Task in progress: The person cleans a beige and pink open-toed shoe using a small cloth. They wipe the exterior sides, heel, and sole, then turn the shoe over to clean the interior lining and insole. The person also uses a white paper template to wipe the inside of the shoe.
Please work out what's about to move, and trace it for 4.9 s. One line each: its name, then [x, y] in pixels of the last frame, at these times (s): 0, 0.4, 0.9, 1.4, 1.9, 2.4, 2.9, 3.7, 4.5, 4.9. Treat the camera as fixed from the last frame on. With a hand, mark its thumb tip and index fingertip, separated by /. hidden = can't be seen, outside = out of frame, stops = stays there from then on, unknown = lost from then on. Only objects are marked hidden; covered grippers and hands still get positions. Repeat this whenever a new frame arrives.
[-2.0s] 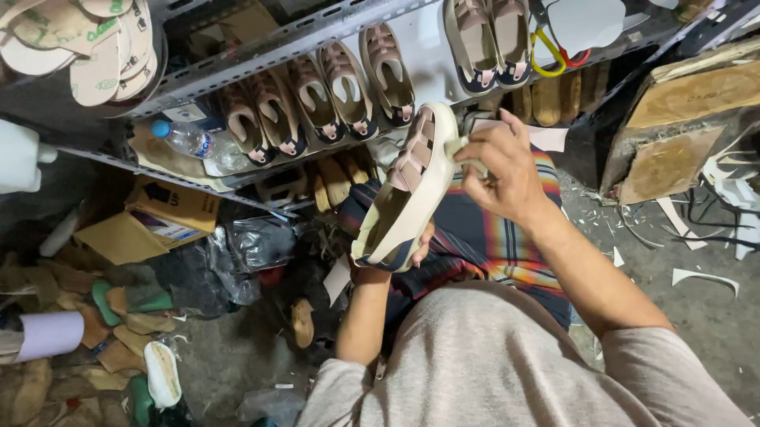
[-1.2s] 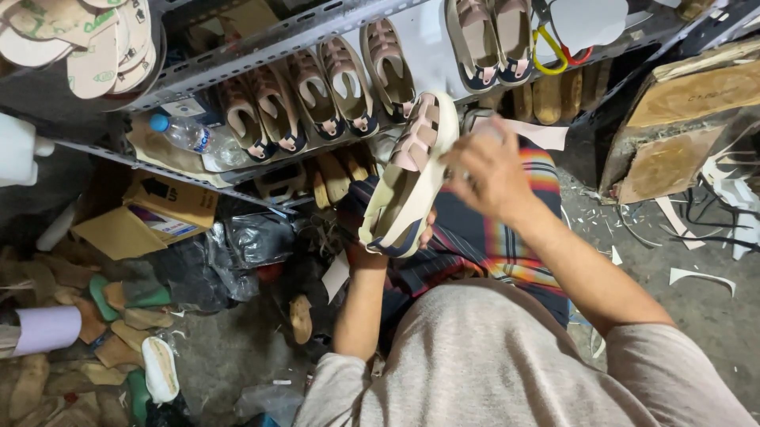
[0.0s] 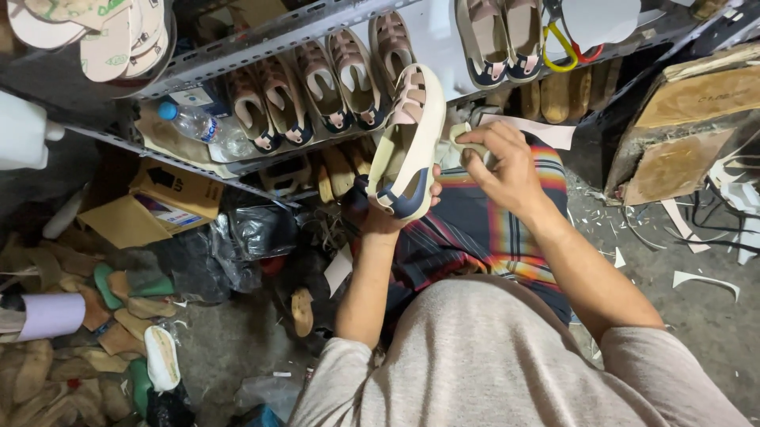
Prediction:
beige and pink shoe with navy heel: [407, 142] [412, 142] [416, 142] [429, 153] [426, 148] [427, 150] [428, 149] [438, 159] [450, 165] [452, 157]
small beige cloth: [465, 139] [470, 138] [466, 131] [476, 114] [467, 129] [472, 116] [463, 134] [465, 120] [494, 80] [499, 79]
left hand: [379, 184]/[437, 164] [384, 174]/[441, 159] [393, 164]/[442, 158] [396, 170]/[449, 179] [402, 164]/[453, 179] [408, 166]/[451, 187] [408, 161]/[451, 182] [416, 171]/[450, 174] [425, 172]/[443, 154] [430, 177]/[435, 151]
right hand: [466, 152]/[459, 143] [470, 150]/[462, 140] [467, 144]/[459, 133] [477, 126]/[471, 116] [469, 141]/[462, 133] [476, 128]/[468, 117] [466, 143]/[458, 139] [477, 129]/[467, 124] [500, 93]/[490, 84] [500, 92]/[487, 83]

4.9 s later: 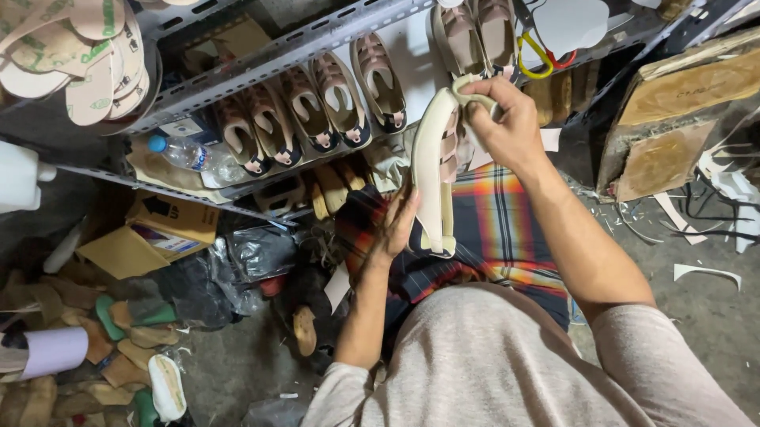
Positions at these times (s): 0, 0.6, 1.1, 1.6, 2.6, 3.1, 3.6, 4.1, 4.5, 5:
beige and pink shoe with navy heel: [435, 171] [431, 172] [418, 155] [361, 159] [361, 161] [353, 166] [352, 169] [360, 164] stops
small beige cloth: [473, 94] hidden hidden [475, 150] [410, 164] [420, 164] [441, 147] [448, 135] [438, 144] [450, 149]
left hand: [414, 191]/[419, 166] [413, 187]/[410, 161] [409, 171]/[403, 146] [382, 170]/[361, 161] [393, 162]/[372, 165] [385, 162]/[363, 161] [380, 168]/[358, 171] [378, 168]/[366, 162] [384, 179]/[381, 174] [375, 179]/[376, 174]
right hand: [475, 106]/[461, 99] [432, 163]/[440, 161] [426, 175]/[431, 172] [477, 167]/[467, 155] [422, 169]/[415, 164] [432, 175]/[423, 169] [452, 156]/[441, 151] [453, 151]/[442, 138] [448, 156]/[436, 151] [464, 154]/[451, 152]

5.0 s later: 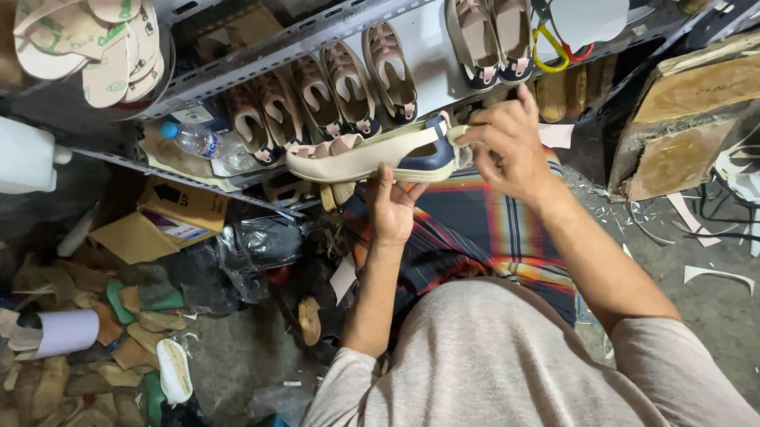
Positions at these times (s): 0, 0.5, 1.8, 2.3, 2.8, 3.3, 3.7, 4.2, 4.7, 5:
beige and pink shoe with navy heel: [374, 155] [380, 156] [371, 147] [373, 147] [370, 150] [382, 145] [401, 144] [422, 150] [402, 134] [394, 134]
small beige cloth: [462, 140] [462, 136] [437, 154] [422, 151] [419, 156] [448, 149] [482, 106] [435, 123] [426, 179] [430, 172]
left hand: [384, 170]/[385, 165] [383, 167]/[389, 159] [396, 153]/[382, 147] [402, 155]/[382, 151] [401, 156]/[380, 150] [386, 156]/[394, 148] [381, 153]/[411, 141] [396, 151]/[441, 158] [391, 145]/[424, 146] [388, 141]/[399, 140]
right hand: [476, 145]/[463, 144] [474, 147]/[462, 141] [450, 169]/[442, 164] [430, 165]/[427, 160] [431, 172]/[424, 162] [467, 153]/[451, 156] [484, 114]/[473, 102] [445, 135]/[430, 123] [443, 188]/[434, 178] [444, 183]/[440, 175]

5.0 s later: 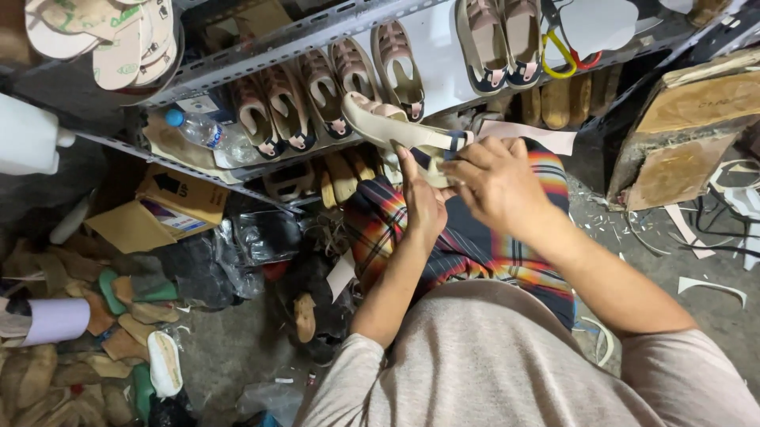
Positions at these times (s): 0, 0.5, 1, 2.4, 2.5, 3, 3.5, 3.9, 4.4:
beige and pink shoe with navy heel: [404, 134] [399, 136] [401, 132] [429, 133] [432, 135] stops
small beige cloth: [439, 173] [450, 152] [449, 152] [430, 188] [427, 162] [470, 164] [456, 165] [450, 164] [447, 178]
left hand: [398, 140]/[407, 140] [391, 139]/[408, 138] [386, 146]/[420, 146] [391, 155]/[433, 152] [395, 156]/[437, 154] [390, 153]/[441, 151] [396, 155]/[444, 153] [408, 161]/[444, 163] [390, 157]/[441, 160]
right hand: [453, 184]/[449, 176] [472, 162]/[465, 155] [471, 163]/[459, 155] [447, 188]/[440, 188] [444, 172]/[435, 166] [472, 164]/[462, 150] [468, 160]/[451, 158] [466, 165]/[452, 160] [468, 184]/[447, 171]

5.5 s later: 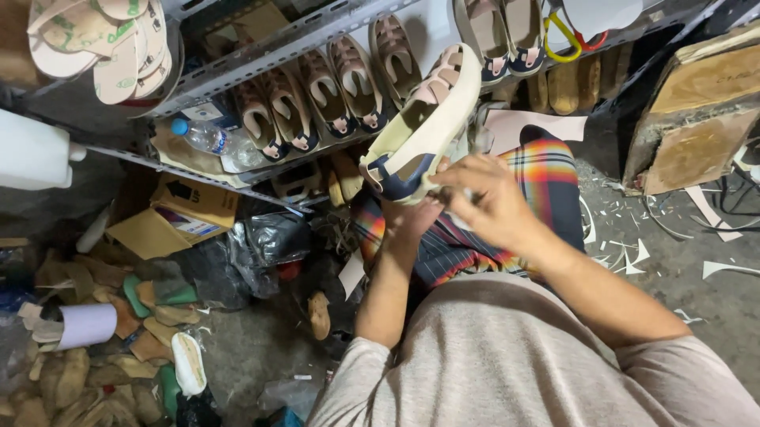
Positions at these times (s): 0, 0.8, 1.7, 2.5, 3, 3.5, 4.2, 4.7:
small beige cloth: [435, 186] [427, 167] [421, 183] [438, 167] [422, 167] [424, 189] [429, 174] [503, 124]
left hand: [393, 164]/[436, 159] [384, 162]/[438, 156] [397, 156]/[443, 147] [409, 157]/[439, 153] [404, 147]/[434, 154] [404, 140]/[432, 141] [404, 153]/[433, 156] [396, 147]/[444, 149]
right hand: [446, 192]/[433, 184] [446, 186]/[431, 174] [436, 184]/[426, 179] [442, 170]/[436, 159] [446, 175]/[427, 165] [442, 199]/[431, 190] [440, 191]/[439, 184] [507, 124]/[499, 105]

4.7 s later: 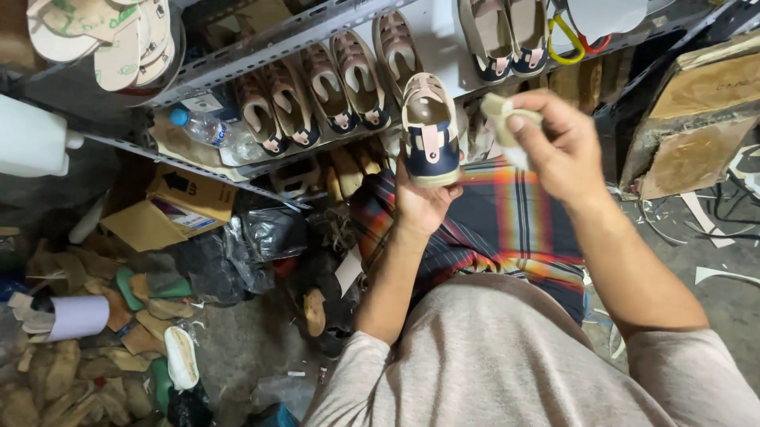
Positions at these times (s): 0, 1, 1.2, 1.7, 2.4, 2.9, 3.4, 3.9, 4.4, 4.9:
beige and pink shoe with navy heel: [429, 130] [447, 140] [445, 136] [445, 134] [440, 127] [430, 125] [416, 125] [399, 124] [392, 120] [375, 117]
small beige cloth: [507, 123] [453, 119] [467, 130] [481, 117] [466, 147] [468, 140] [447, 162] [449, 173] [439, 145] [418, 171]
left hand: [398, 145]/[447, 147] [416, 146]/[459, 156] [412, 147]/[452, 156] [414, 149]/[459, 150] [410, 143]/[449, 147] [400, 129]/[448, 139] [401, 141]/[421, 139] [404, 147]/[392, 145] [393, 141]/[386, 137] [394, 148]/[377, 141]
right hand: [511, 124]/[504, 105] [461, 124]/[453, 112] [472, 127]/[460, 119] [487, 113]/[477, 102] [478, 159]/[468, 146] [471, 154]/[466, 133] [463, 180]/[451, 163] [466, 187]/[456, 173] [459, 167]/[446, 148] [435, 183]/[423, 173]

